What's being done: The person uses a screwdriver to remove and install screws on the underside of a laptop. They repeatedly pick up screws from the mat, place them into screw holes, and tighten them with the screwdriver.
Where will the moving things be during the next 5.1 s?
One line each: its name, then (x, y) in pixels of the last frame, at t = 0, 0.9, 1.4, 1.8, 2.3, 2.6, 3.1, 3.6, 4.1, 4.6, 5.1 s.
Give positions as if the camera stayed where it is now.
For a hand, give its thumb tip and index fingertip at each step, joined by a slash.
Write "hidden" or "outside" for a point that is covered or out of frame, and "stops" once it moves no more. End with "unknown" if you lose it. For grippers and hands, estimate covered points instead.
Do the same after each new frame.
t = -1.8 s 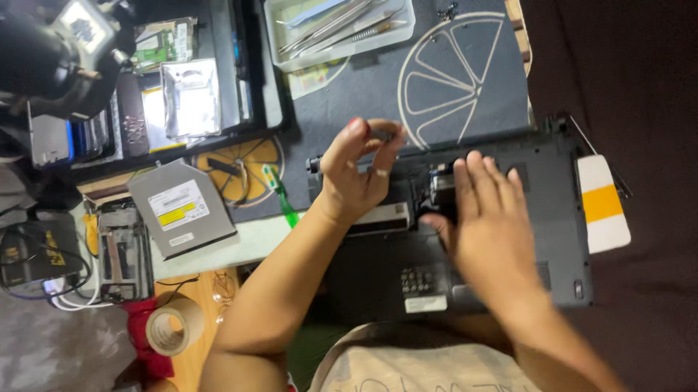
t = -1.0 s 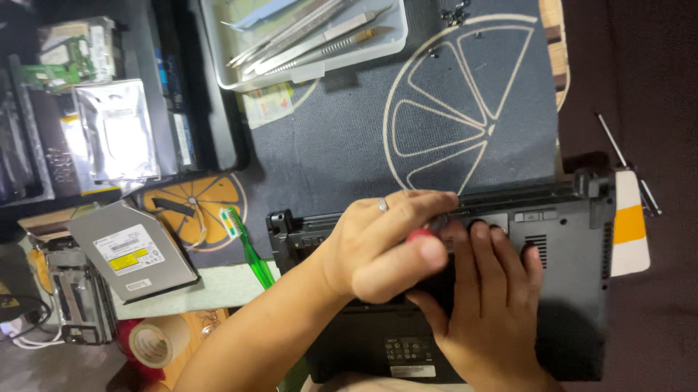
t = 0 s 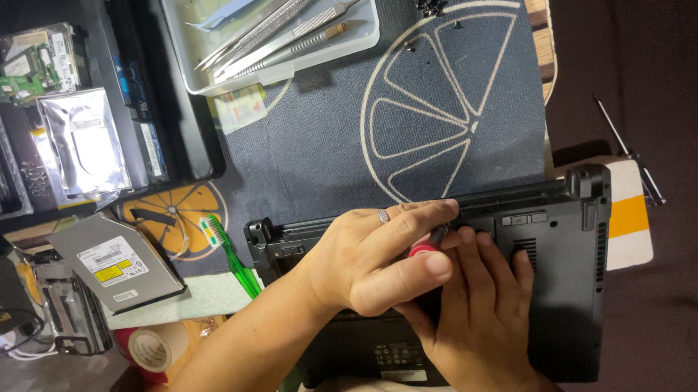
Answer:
red-capped precision screwdriver: (433, 241) (488, 241) (491, 238) (493, 236) (496, 234) hidden hidden hidden hidden hidden hidden
left hand: (441, 265)/(439, 248) (476, 251)/(521, 251) (464, 247)/(518, 258) (475, 256)/(504, 288) (474, 227)/(534, 251) (492, 280)/(514, 297) (482, 234)/(509, 233) (491, 282)/(498, 260) (463, 233)/(510, 243) (489, 246)/(507, 242) (460, 238)/(499, 237)
right hand: (391, 296)/(450, 238) (393, 297)/(452, 241) (394, 300)/(449, 249) (394, 293)/(452, 245) (396, 297)/(452, 246) (395, 292)/(452, 238) (391, 301)/(452, 247) (471, 222)/(483, 196) (458, 208)/(452, 196) (454, 205)/(459, 197) (451, 218)/(455, 202)

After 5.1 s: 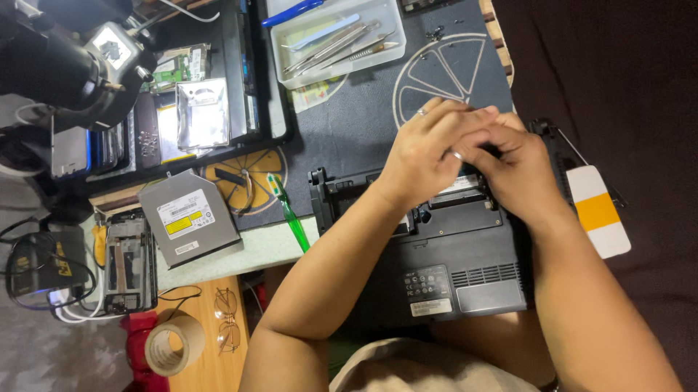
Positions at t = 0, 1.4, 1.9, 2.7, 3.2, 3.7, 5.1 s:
red-capped precision screwdriver: hidden hidden hidden hidden (393, 78) (386, 69) (376, 78)
left hand: (468, 136)/(490, 108) (457, 141)/(488, 126) (477, 139)/(495, 117) (459, 133)/(479, 130) (405, 76)/(401, 60) (394, 73)/(382, 40) (383, 80)/(343, 62)
right hand: (459, 150)/(461, 137) (458, 143)/(465, 133) (468, 146)/(472, 138) (463, 156)/(470, 113) (469, 55)/(464, 47) (426, 60)/(432, 54) (419, 82)/(418, 34)

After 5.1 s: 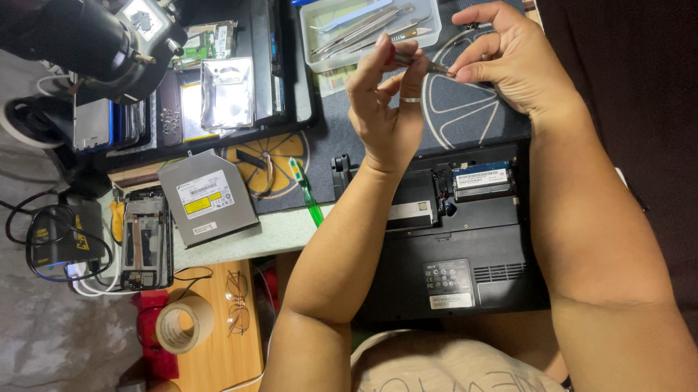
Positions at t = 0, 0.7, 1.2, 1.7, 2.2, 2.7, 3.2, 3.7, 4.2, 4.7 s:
red-capped precision screwdriver: (417, 62) (419, 61) (418, 64) (422, 64) (420, 58) (412, 58) (381, 48) (330, 112) (329, 163) (334, 165)
small black screw: (453, 75) (451, 75) (453, 77) (454, 77) (452, 71) (447, 71) (430, 52) (370, 109) hidden hidden
left hand: (422, 65)/(384, 43) (423, 65)/(388, 42) (426, 65)/(389, 44) (431, 66)/(395, 44) (444, 69)/(391, 42) (430, 68)/(381, 39) (401, 57)/(345, 35) (348, 125)/(296, 97) (351, 167)/(314, 147) (353, 174)/(323, 148)
right hand: (454, 70)/(456, 20) (455, 72)/(455, 22) (456, 76)/(455, 21) (456, 75)/(456, 21) (458, 68)/(462, 20) (460, 64)/(462, 27) (461, 173)/(445, 163) (378, 224)/(390, 168) (376, 233)/(388, 186) (381, 235)/(390, 188)

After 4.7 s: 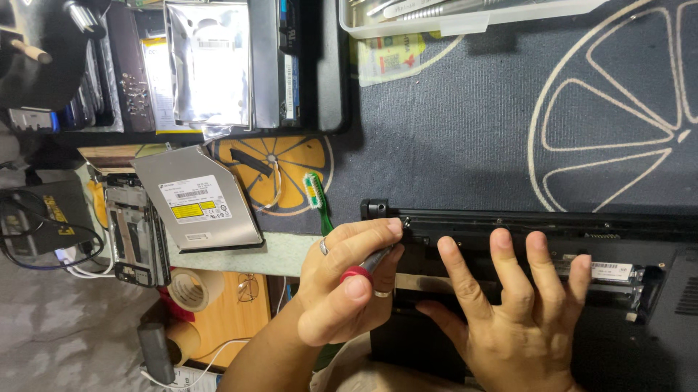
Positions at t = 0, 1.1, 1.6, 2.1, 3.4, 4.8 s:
red-capped precision screwdriver: (372, 261) (415, 278) (409, 288) (397, 289) (400, 279) hidden
left hand: (398, 247)/(358, 274) (402, 242)/(397, 243) (411, 251)/(406, 262) (393, 257)/(386, 263) (401, 253)/(388, 264) (383, 251)/(398, 268)
right hand: (419, 305)/(444, 244) (409, 236)/(410, 216) (405, 237)/(414, 214) (400, 238)/(412, 207) (402, 238)/(412, 208) (404, 234)/(416, 206)

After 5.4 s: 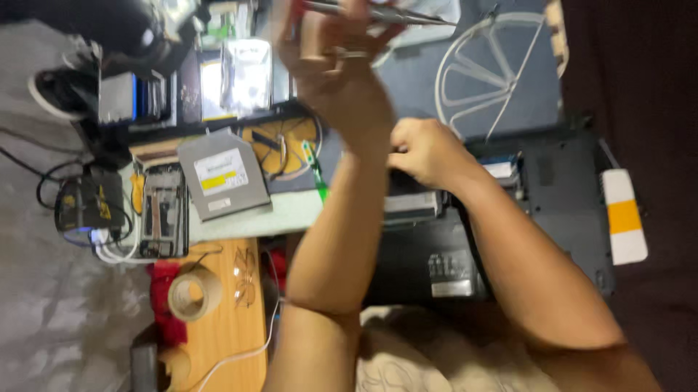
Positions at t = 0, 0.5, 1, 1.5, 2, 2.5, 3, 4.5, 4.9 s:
black laptop: (474, 216) (474, 216) (474, 216) (474, 216) (474, 216) (474, 216) (474, 216) (454, 237) (443, 238)
red-capped precision screwdriver: (371, 12) (396, 40) (394, 36) (409, 34) (417, 33) (428, 34) (396, 45) hidden (542, 114)
small black screw: hidden hidden hidden (468, 35) (466, 36) (463, 38) (434, 44) hidden hidden
left hand: (363, 25)/(312, 5) (392, 36)/(357, 22) (394, 32)/(356, 20) (416, 33)/(371, 24) (422, 37)/(381, 28) (445, 44)/(404, 27) (413, 53)/(368, 38) (537, 125)/(560, 77) (551, 133)/(578, 90)
right hand: (385, 160)/(385, 150) (483, 38)/(483, 28) (478, 28)/(482, 29) (480, 27)/(473, 36) (478, 26)/(473, 36) (474, 33)/(471, 39) (445, 38)/(440, 46) (491, 192)/(501, 162) (484, 197)/(500, 173)

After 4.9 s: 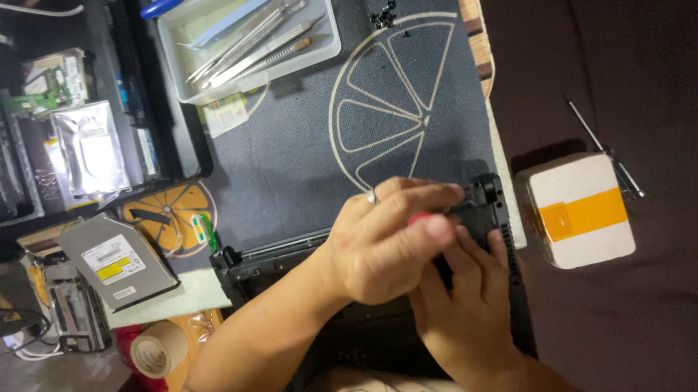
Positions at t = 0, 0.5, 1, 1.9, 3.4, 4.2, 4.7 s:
red-capped precision screwdriver: (425, 218) (440, 228) (448, 228) (472, 222) hidden (471, 250) hidden
left hand: (453, 224)/(457, 205) (457, 239)/(467, 223) (462, 239)/(476, 222) (478, 239)/(511, 226) (473, 247)/(502, 255) (470, 258)/(495, 250) (461, 227)/(502, 227)
right hand: (404, 270)/(418, 240) (416, 263)/(430, 235) (417, 258)/(430, 235) (413, 267)/(425, 238) (456, 242)/(516, 221) (465, 249)/(497, 215) (465, 207)/(470, 205)

